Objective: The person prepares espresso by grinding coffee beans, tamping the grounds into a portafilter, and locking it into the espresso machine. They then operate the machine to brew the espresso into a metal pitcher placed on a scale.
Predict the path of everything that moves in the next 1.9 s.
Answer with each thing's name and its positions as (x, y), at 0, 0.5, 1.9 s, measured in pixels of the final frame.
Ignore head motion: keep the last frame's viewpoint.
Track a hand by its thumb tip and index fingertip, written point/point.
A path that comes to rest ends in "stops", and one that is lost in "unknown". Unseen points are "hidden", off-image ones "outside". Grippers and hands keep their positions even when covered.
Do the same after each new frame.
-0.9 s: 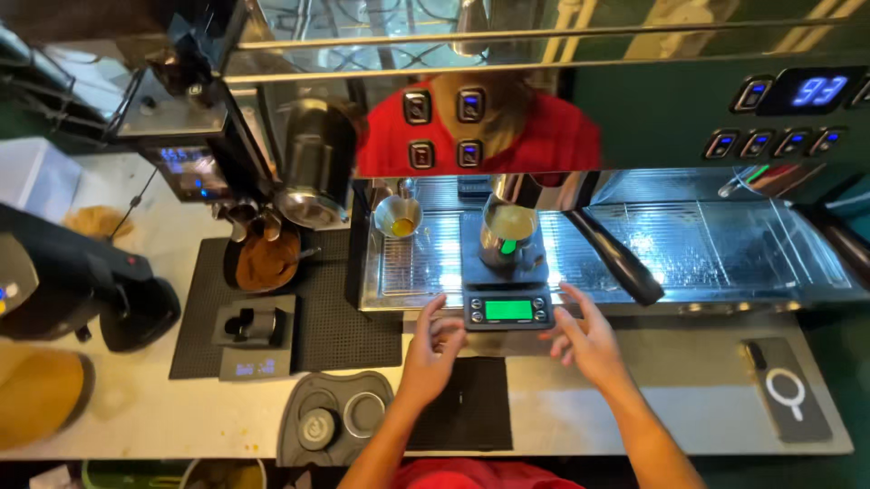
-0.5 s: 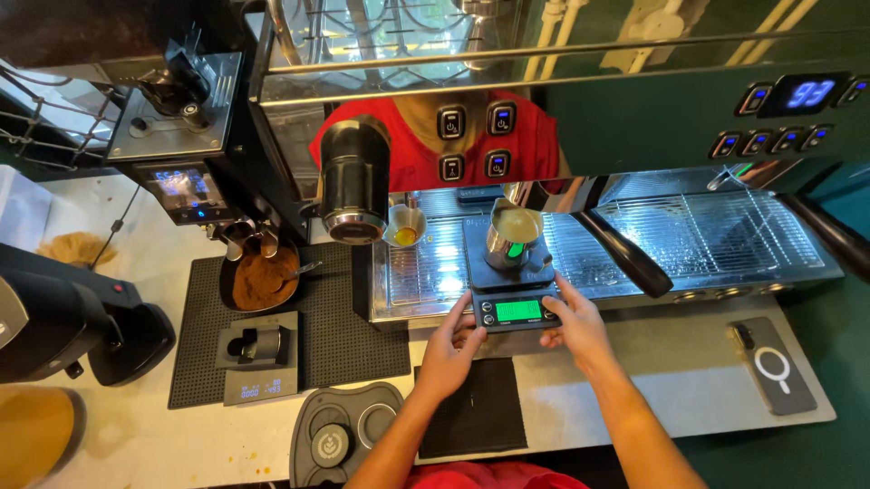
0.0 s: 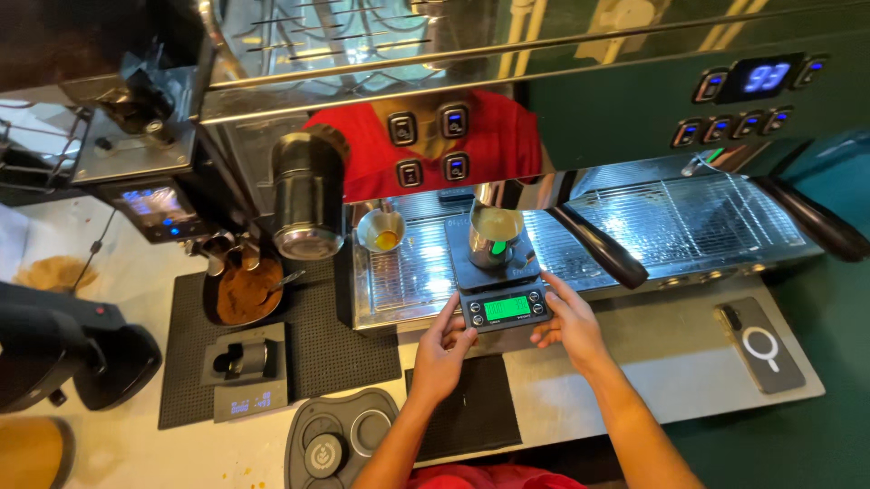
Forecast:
black digital scale with green display: (502, 287) (582, 276) (711, 257)
small metal pitcher: (495, 235) (572, 216) (703, 205)
left hand: (471, 331)/(455, 295) (558, 317)/(534, 281) (686, 303)/(681, 288)
right hand: (551, 293)/(545, 272) (627, 283)/(618, 262) outside

